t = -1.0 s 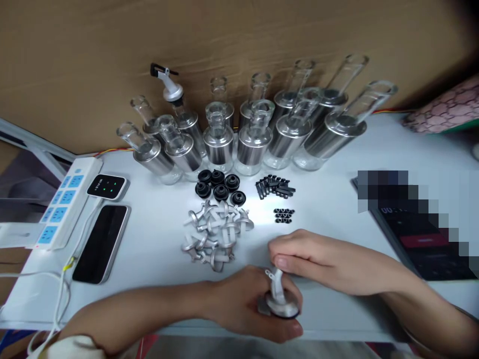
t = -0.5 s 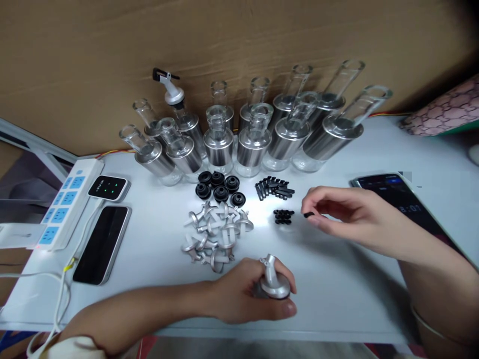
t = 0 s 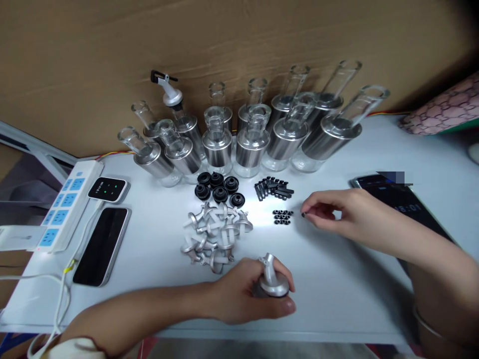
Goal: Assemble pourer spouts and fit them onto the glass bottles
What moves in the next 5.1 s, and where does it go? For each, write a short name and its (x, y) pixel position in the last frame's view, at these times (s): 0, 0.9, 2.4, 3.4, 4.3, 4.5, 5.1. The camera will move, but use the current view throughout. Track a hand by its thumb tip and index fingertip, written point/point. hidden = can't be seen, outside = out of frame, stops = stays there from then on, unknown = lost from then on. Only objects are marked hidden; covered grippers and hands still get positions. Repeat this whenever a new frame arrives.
silver pourer spout body: (272, 278) (273, 277) (253, 250) (269, 252) (266, 245) (267, 247) (271, 243)
small black spout cap: (305, 214) (294, 216) hidden hidden hidden hidden hidden
black ribbed rubber stopper: hidden hidden (263, 253) (283, 251) (278, 243) (277, 243) (278, 236)
left hand: (299, 314)/(288, 293) (300, 307)/(288, 290) (279, 264)/(283, 290) (260, 248)/(272, 263) (265, 246)/(272, 264) (271, 250)/(270, 262) (272, 251)/(268, 264)
right hand: (306, 215)/(302, 219) (294, 219)/(298, 223) (275, 258)/(276, 258) (291, 248)/(289, 251) (270, 254)/(273, 241) (272, 250)/(276, 243) (276, 236)/(270, 238)

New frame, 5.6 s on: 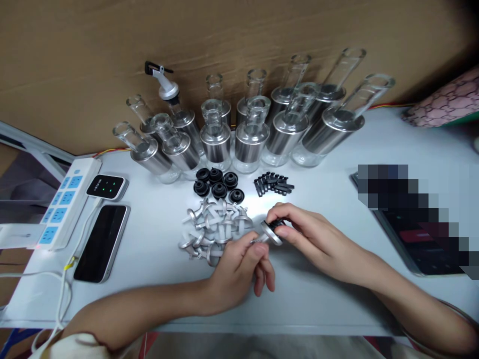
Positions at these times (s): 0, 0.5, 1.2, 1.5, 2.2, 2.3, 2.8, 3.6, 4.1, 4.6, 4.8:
silver pourer spout body: (269, 234) (268, 244) (273, 253) (278, 247) (269, 245) (270, 245) (267, 241) (268, 242) (268, 240) stops
black ribbed rubber stopper: (277, 227) (280, 236) (287, 251) (291, 242) (276, 238) (277, 239) (277, 236) (277, 236) (277, 234) stops
left hand: (265, 238)/(263, 260) (266, 241)/(265, 273) (263, 239)/(242, 287) (268, 234)/(249, 286) (270, 247)/(261, 285) (268, 246)/(257, 289) (259, 239)/(252, 288) (260, 239)/(246, 276) (260, 239)/(248, 278) (258, 238)/(247, 278) (258, 237)/(248, 280)
right hand: (273, 225)/(266, 226) (267, 227)/(284, 249) (291, 257)/(280, 252) (290, 245)/(278, 243) (270, 234)/(284, 250) (274, 236)/(280, 249) (280, 239)/(273, 240) (285, 240)/(273, 234) (293, 239)/(307, 240) (293, 237)/(310, 239) (291, 236)/(310, 236)

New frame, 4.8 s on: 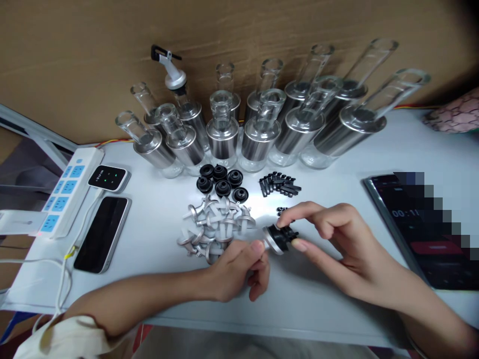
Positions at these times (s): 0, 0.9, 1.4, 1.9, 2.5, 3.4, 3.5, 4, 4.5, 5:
silver pourer spout body: (270, 240) (270, 243) (270, 242) (270, 241) (270, 242) (270, 241) (269, 240) (270, 241) (297, 276) (300, 282)
black ribbed rubber stopper: (283, 235) (281, 238) (284, 238) (283, 237) (285, 238) (285, 236) (287, 234) (290, 219) (261, 198) (223, 187)
left hand: (262, 239)/(249, 282) (267, 244)/(260, 295) (265, 242)/(253, 288) (265, 241)/(250, 278) (265, 242)/(250, 283) (265, 242)/(249, 281) (264, 240)/(249, 280) (267, 245)/(254, 284) (287, 285)/(272, 306) (290, 293)/(274, 307)
right hand: (298, 241)/(320, 243) (287, 234)/(278, 237) (291, 238)/(280, 234) (292, 233)/(282, 228) (293, 237)/(286, 231) (288, 245)/(280, 230) (291, 243)/(282, 229) (290, 230)/(285, 217) (269, 203)/(259, 191) (227, 181)/(220, 184)

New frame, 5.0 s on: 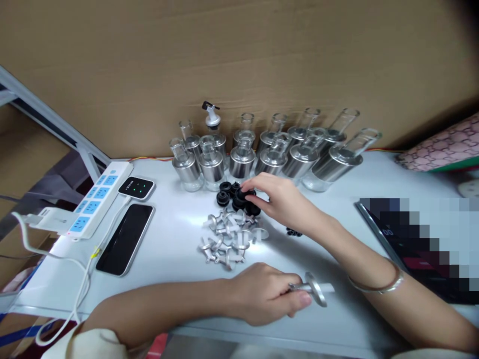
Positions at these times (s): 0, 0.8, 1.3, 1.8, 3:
silver pourer spout body: (313, 289) (310, 283) (284, 247) (273, 235) (258, 230)
black ribbed rubber stopper: (245, 197) (246, 187) stops
left hand: (305, 297)/(292, 312) (304, 292)/(290, 307) (278, 250)/(281, 281) (303, 276)/(296, 289) (320, 341)/(297, 323)
right hand: (249, 194)/(243, 195) (250, 187)/(241, 187) (271, 191)/(264, 195) (273, 228)/(284, 239) (274, 237)/(274, 241)

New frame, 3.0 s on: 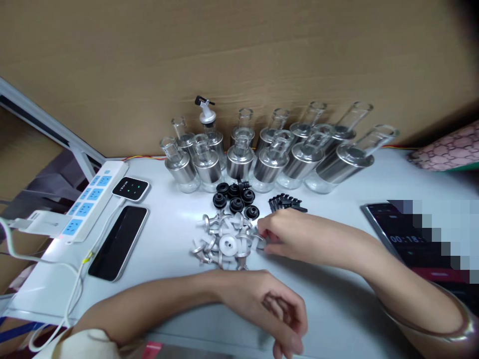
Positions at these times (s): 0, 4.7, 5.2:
silver pourer spout with black stopper: (207, 116) (275, 135) (232, 142)
glass bottle with steel sleeve: (208, 167) (204, 167) (208, 154)
left hand: outside/(294, 345) outside/(327, 325) unknown
right hand: (272, 244)/(273, 248) (224, 116)/(240, 130) (205, 134)/(212, 134)

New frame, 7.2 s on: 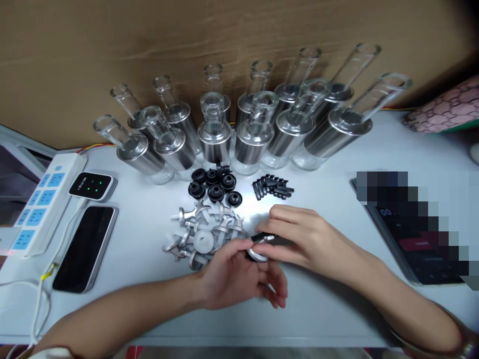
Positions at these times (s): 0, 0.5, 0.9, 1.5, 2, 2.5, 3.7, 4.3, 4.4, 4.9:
silver pourer spout with black stopper: (259, 251) (262, 253) (261, 258) (256, 278) (255, 273) (257, 284) (251, 261) stops
black spout lever: (261, 237) (260, 238) (259, 241) (258, 261) (259, 251) (259, 253) (283, 201) stops
left hand: (252, 237)/(277, 275) (256, 248)/(262, 274) (269, 292)/(271, 275) (298, 343)/(277, 300) (294, 309)/(262, 308) (299, 345)/(264, 311) (287, 295)/(267, 284) stops
right hand: (257, 248)/(262, 240) (255, 260)/(264, 237) (256, 253)/(269, 243) (248, 282)/(269, 262) (250, 256)/(271, 255) (263, 244)/(276, 261) (291, 199)/(289, 204) stops

